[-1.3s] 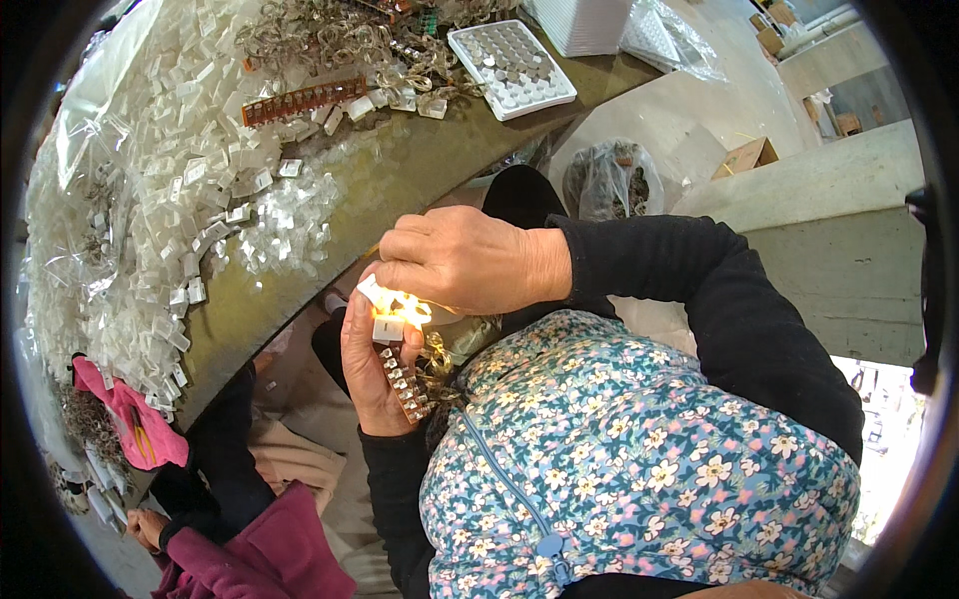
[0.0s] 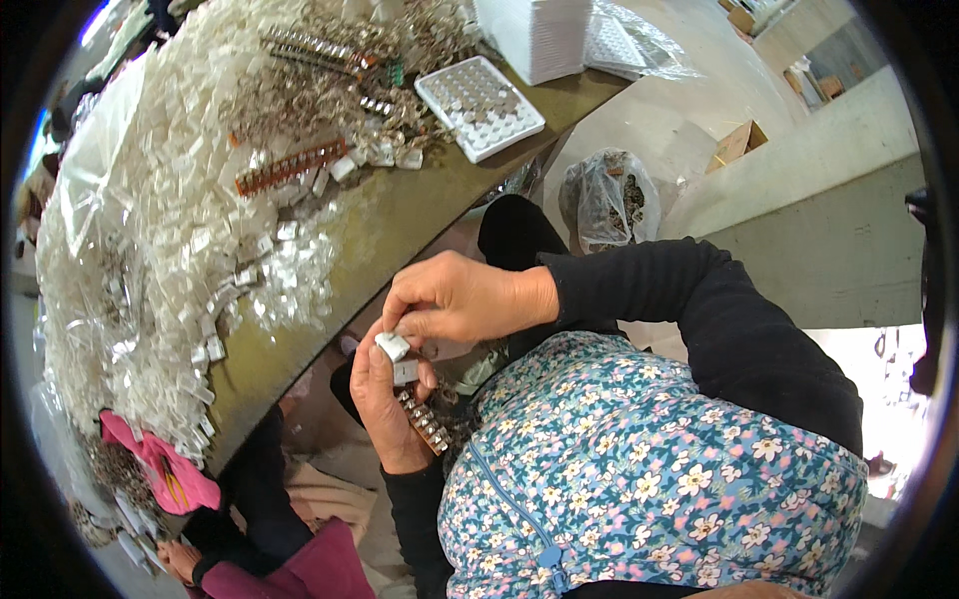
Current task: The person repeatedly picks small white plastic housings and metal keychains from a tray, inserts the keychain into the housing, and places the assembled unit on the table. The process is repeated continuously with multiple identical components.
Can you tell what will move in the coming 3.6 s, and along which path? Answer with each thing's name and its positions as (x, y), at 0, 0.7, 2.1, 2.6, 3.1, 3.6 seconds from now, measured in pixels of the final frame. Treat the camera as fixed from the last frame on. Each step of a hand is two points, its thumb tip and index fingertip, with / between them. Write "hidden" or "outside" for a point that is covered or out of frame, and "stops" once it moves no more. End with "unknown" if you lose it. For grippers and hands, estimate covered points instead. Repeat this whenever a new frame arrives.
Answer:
bunch of white plastic housings with keychains: (400, 359) (379, 358) (362, 351) (307, 357) (337, 387) (347, 394)
white plastic housing: hidden hidden (314, 325) (264, 336) (297, 355) (333, 359)
green and copper strip with metal clips: (424, 421) (410, 430) (402, 408) (359, 408) (359, 319) (373, 327)
left hand: (368, 344)/(387, 316) (338, 354)/(357, 320) (317, 328)/(343, 300) (265, 343)/(275, 313) (304, 363)/(307, 331) (359, 373)/(353, 344)
right hand: (406, 334)/(394, 330) (363, 209)/(344, 199) (337, 316)/(321, 294) (406, 432)/(367, 405) (391, 303)/(352, 285) (385, 317)/(353, 302)

